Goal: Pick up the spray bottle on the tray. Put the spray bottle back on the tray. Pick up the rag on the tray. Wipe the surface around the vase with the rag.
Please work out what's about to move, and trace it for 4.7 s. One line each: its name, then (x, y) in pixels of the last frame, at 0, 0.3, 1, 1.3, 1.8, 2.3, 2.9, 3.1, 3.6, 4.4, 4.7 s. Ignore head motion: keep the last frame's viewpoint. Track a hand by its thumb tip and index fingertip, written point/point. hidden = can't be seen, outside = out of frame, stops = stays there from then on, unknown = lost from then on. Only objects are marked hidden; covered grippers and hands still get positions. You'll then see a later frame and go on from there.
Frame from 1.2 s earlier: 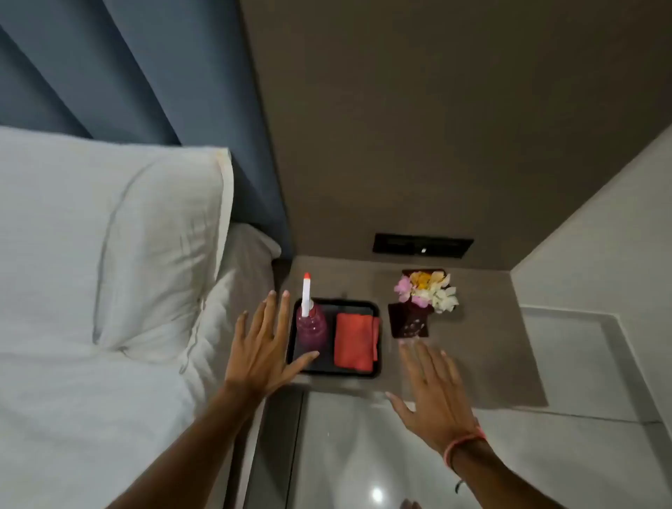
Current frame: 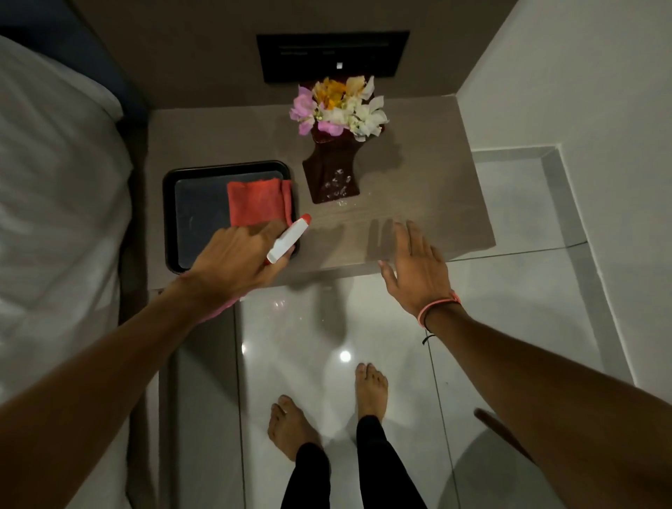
pink spray bottle with white trigger head: (250, 275) (238, 267) (153, 174) (151, 179) (153, 172) stops
folded red rag: (259, 206) (259, 206) (259, 206) (258, 217) (283, 220) (385, 246) (390, 163) (341, 150) (348, 204) (340, 211) (338, 222)
left hand: (291, 248)/(285, 234) (276, 242)/(270, 226) (157, 129)/(142, 126) (160, 138)/(128, 127) (229, 277)/(210, 250) (378, 146)/(368, 87) (356, 86)/(363, 47) (357, 80)/(363, 44) stops
right hand: (381, 263)/(398, 226) (377, 269)/(395, 232) (266, 214)/(272, 188) (248, 212)/(257, 174) (289, 219)/(300, 209) (392, 242)/(379, 234) (373, 188)/(399, 159) (328, 176)/(340, 138) (329, 238)/(329, 193) (322, 235)/(323, 206) (332, 237)/(328, 224)

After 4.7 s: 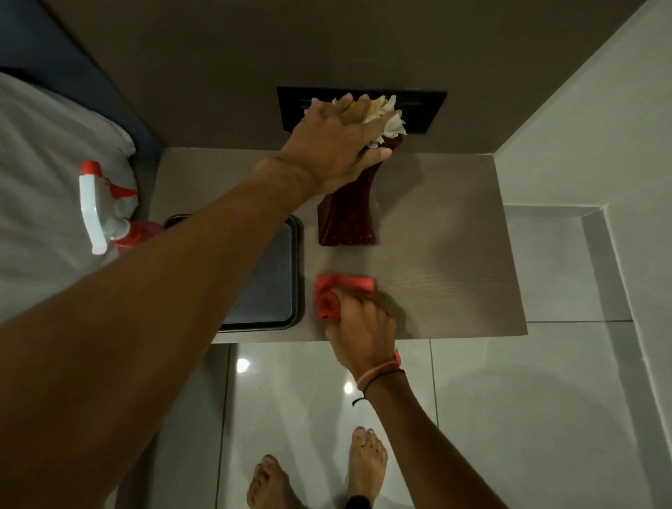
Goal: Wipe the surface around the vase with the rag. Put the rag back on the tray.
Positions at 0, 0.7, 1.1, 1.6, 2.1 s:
folded red rag: (344, 295) (353, 289) (363, 330) (289, 296) (258, 271)
left hand: (382, 151)/(387, 111) (383, 161)/(393, 118) (384, 209)/(396, 160) (272, 307)/(276, 280) (243, 284)/(239, 264)
right hand: (335, 312)/(333, 294) (333, 322)/(335, 276) (374, 318)/(387, 298) (294, 291)/(291, 256) (276, 271)/(288, 244)

